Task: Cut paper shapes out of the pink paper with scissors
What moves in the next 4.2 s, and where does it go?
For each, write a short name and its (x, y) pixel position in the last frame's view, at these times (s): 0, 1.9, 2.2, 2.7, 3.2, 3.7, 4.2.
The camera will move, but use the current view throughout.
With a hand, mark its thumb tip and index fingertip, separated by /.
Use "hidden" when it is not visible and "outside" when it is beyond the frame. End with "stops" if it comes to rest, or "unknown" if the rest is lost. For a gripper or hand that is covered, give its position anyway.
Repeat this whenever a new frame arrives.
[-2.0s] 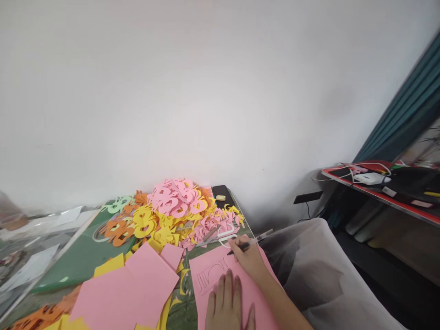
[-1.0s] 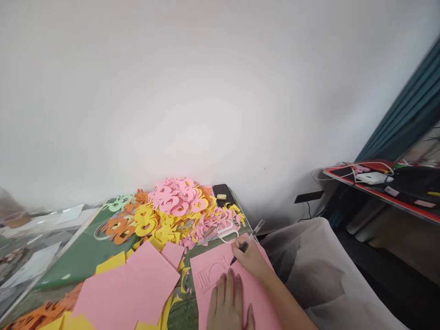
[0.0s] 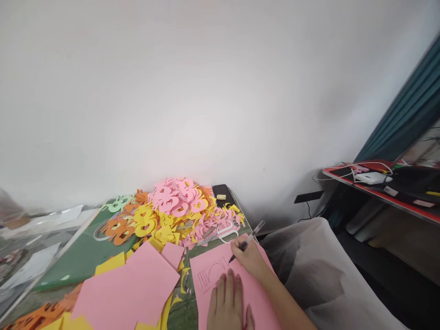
pink paper strip with drawn pattern: (220, 270) (231, 275) stops
left hand: (241, 302)/(239, 277) (244, 316)/(247, 289) (252, 315)/(247, 290) (257, 317)/(248, 289) (250, 314)/(247, 289) (247, 315)/(247, 290) (253, 315)/(248, 290)
right hand: (233, 243)/(244, 252) (225, 246)/(236, 253) (225, 244)/(235, 253) (225, 244)/(235, 252) (229, 239)/(238, 249) (233, 238)/(243, 250) (233, 240)/(242, 251)

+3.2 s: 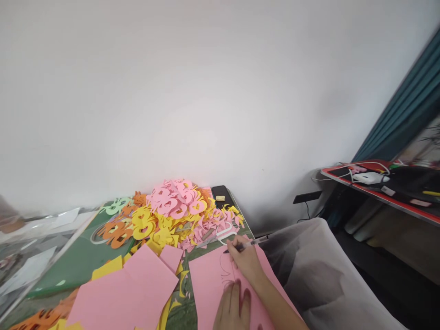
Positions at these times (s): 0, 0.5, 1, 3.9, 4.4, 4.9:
black and clear pen: (246, 245) (249, 246) (248, 247) hidden (174, 284) (245, 253)
pink paper strip with drawn pattern: (230, 278) (230, 279) (230, 279) hidden hidden (238, 281)
right hand: (228, 241)/(238, 252) (233, 240)/(243, 253) (233, 242)/(242, 253) (232, 246)/(223, 247) (194, 262)/(189, 264) (225, 243)/(223, 245)

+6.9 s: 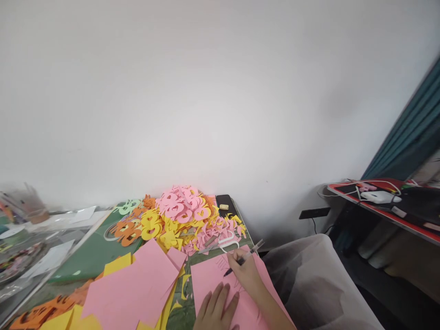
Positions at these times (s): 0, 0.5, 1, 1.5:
right hand: (229, 253)/(240, 264) (232, 254)/(242, 263) (234, 259)/(243, 265) (235, 262)/(243, 266)

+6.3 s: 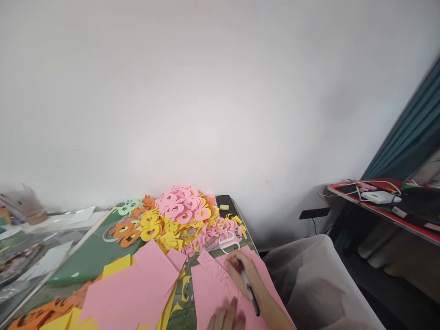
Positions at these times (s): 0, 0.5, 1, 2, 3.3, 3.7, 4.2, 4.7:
black and clear pen: (249, 287) (239, 298) (191, 270) (216, 271) stops
pink paper strip with drawn pattern: (219, 277) (206, 265) (148, 269) (179, 271) (199, 227) (203, 232) stops
white-handled scissors: (221, 243) (221, 243) (221, 243) (217, 251) (238, 260) (238, 261) stops
right hand: (228, 264)/(230, 269) (220, 264)/(228, 263) (213, 263)/(211, 256) (228, 254)/(225, 249) (240, 260)/(236, 288) (240, 262)/(230, 286) (239, 265)/(233, 291) (242, 264)/(235, 289)

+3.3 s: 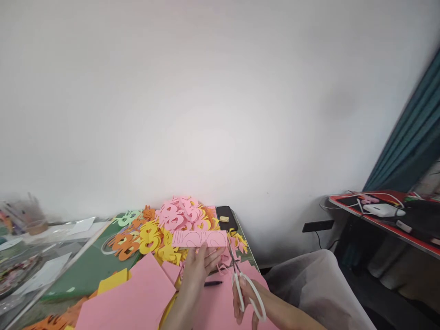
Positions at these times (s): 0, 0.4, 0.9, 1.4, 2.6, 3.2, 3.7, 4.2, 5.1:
pink paper strip with drawn pattern: (199, 239) (203, 245) (205, 248) (204, 248) (203, 249) (201, 247) (201, 243) (202, 239) (204, 237)
left hand: (209, 243)/(206, 243) (213, 248)/(211, 251) (215, 253)/(212, 251) (214, 251)/(212, 251) (214, 253)/(214, 256) (214, 252)/(209, 253) (212, 245)/(204, 255) (212, 242)/(207, 249) (214, 242)/(204, 250)
right hand: (241, 276)/(237, 307) (240, 278)/(230, 305) (240, 281)/(234, 310) (242, 280)/(236, 308) (240, 276)/(239, 311) (237, 274)/(239, 303) (239, 275)/(240, 300) (239, 274)/(243, 303) (239, 272)/(248, 305)

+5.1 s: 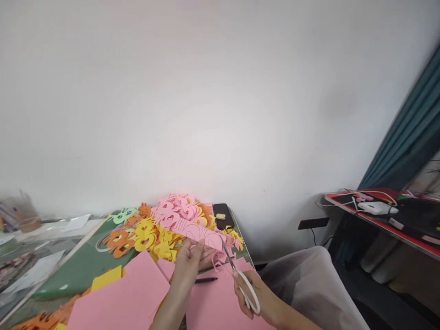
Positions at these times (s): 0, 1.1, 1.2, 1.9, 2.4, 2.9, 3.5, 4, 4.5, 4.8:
pink paper strip with drawn pattern: (199, 234) (205, 236) (205, 236) (202, 232) (207, 236) (208, 235) (210, 234) (214, 233) (216, 232) (220, 236)
left hand: (208, 239)/(198, 247) (209, 242)/(203, 247) (208, 242)/(203, 245) (203, 239)/(196, 234) (208, 241)/(201, 238) (207, 239)/(204, 238) (217, 249)/(216, 243) (217, 251)/(214, 241) (213, 248)/(209, 241) (218, 252)/(215, 246)
right hand: (233, 268)/(241, 301) (233, 272)/(242, 307) stops

